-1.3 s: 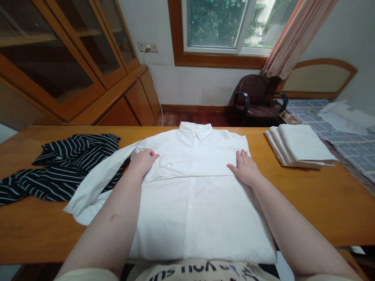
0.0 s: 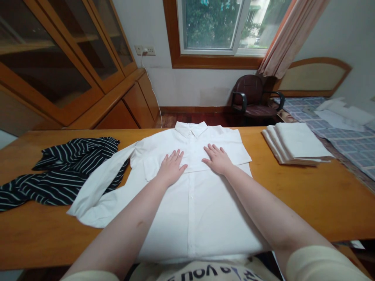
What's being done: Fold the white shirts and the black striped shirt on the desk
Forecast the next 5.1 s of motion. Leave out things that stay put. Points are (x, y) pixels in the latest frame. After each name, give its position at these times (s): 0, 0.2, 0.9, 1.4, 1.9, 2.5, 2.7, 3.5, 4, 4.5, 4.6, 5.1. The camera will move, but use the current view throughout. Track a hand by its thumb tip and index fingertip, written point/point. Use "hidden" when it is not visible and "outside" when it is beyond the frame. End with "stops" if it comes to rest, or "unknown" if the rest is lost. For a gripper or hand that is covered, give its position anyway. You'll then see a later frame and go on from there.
left hand: (186, 165)/(183, 153) (186, 165)/(182, 152) (186, 165)/(183, 152) (134, 170)/(126, 162) (88, 200)/(83, 203) (184, 165)/(183, 157) (191, 172)/(190, 164) (163, 166)/(159, 147) (146, 160)/(151, 146) (151, 157)/(153, 157) (149, 157)/(153, 156) (140, 159)/(144, 158)
right hand: (204, 159)/(207, 147) (217, 150)/(224, 141) (207, 162)/(209, 153) stops

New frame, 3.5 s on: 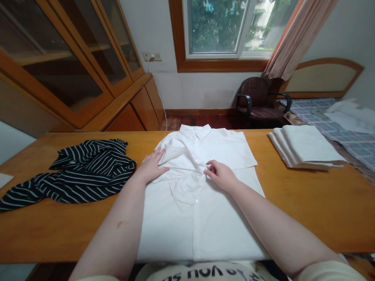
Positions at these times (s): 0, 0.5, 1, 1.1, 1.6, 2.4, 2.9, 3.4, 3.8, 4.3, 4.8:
left hand: (168, 167)/(165, 149) (153, 162)/(157, 148) (157, 159)/(159, 158) (155, 159)/(159, 158) (147, 160)/(150, 160) (164, 158)/(164, 161) (161, 158)/(160, 146) (160, 142)/(153, 135) (160, 144)/(155, 138) (170, 142)/(167, 138) (168, 140)/(163, 134)
right hand: (206, 171)/(206, 166) (206, 174)/(201, 162) (208, 168)/(205, 168) (209, 167)/(206, 167) (219, 158)/(219, 163) (216, 179)/(225, 183) (212, 182)/(222, 182) (213, 182)/(224, 179) (217, 178)/(221, 174) (221, 180)/(219, 179) (226, 175)/(225, 175)

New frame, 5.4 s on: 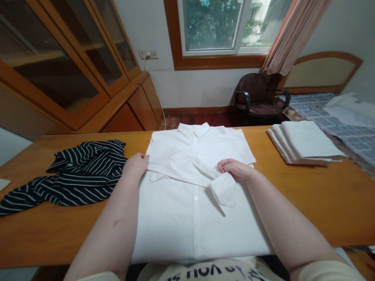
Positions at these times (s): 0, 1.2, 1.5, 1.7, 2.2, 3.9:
left hand: (148, 155)/(145, 158) (146, 159)/(145, 161) (144, 157)/(144, 159) (149, 145)/(149, 144) (148, 134)/(152, 131) (152, 141)/(148, 144)
right hand: (225, 174)/(224, 172) (237, 178)/(245, 181) (237, 174)/(241, 175) (236, 171)/(240, 176) (232, 168)/(237, 174) (236, 160)/(240, 164)

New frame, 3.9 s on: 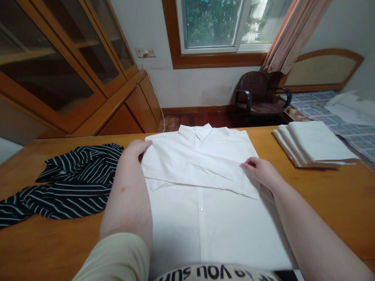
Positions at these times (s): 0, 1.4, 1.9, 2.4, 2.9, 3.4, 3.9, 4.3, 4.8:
left hand: (151, 144)/(148, 147) (149, 139)/(153, 138) (155, 141)/(148, 140) (171, 145)/(156, 140) (138, 156)/(136, 158) (142, 162)/(140, 165) (141, 162)/(136, 168) (138, 162)/(136, 161) (176, 171)/(173, 156)
right hand: (243, 164)/(246, 168) (246, 166)/(247, 167) (245, 164)/(248, 166) (245, 164)/(248, 166) (244, 164)/(247, 166) (244, 165)/(246, 167) (245, 164)/(247, 167) (246, 163)/(251, 166) (228, 175)/(226, 158)

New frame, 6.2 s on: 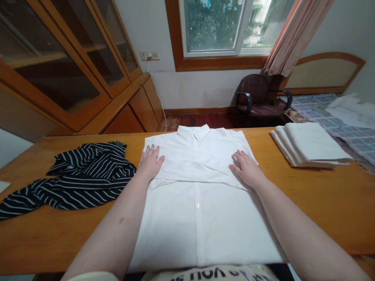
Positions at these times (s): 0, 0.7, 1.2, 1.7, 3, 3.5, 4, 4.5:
left hand: (163, 156)/(158, 148) (162, 155)/(156, 148) (162, 153)/(153, 148) (166, 147)/(160, 140) (158, 143)/(159, 139) (149, 142)/(147, 139) (148, 140)/(148, 139) (140, 145)/(142, 142)
right hand: (230, 166)/(233, 155) (229, 166)/(231, 155) (230, 162)/(231, 155) (226, 146)/(232, 137) (237, 136)/(238, 132) (239, 136)/(243, 133) (241, 136)/(242, 135) (259, 139)/(260, 141)

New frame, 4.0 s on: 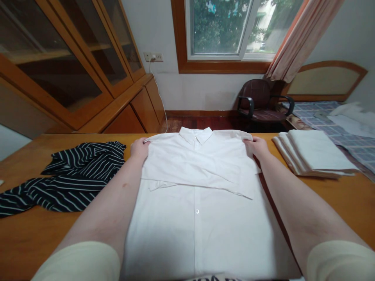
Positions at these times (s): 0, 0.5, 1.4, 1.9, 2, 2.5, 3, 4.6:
white button-up shirt: (198, 200) (200, 201) (202, 212) (205, 204) (205, 205) (207, 205) (206, 204) (206, 213)
left hand: (149, 141)/(148, 141) (140, 146)/(142, 144) (152, 158)/(150, 157) (158, 150)/(156, 147) (159, 149)/(157, 146) (159, 151)/(151, 141) (151, 148)/(150, 144) (141, 176)/(142, 174)
right hand: (244, 141)/(244, 140) (262, 145)/(263, 147) (262, 173)/(251, 160) (255, 160)/(247, 148) (255, 160)/(247, 148) (254, 156)/(256, 140) (255, 154)/(254, 145) (266, 172)/(267, 170)

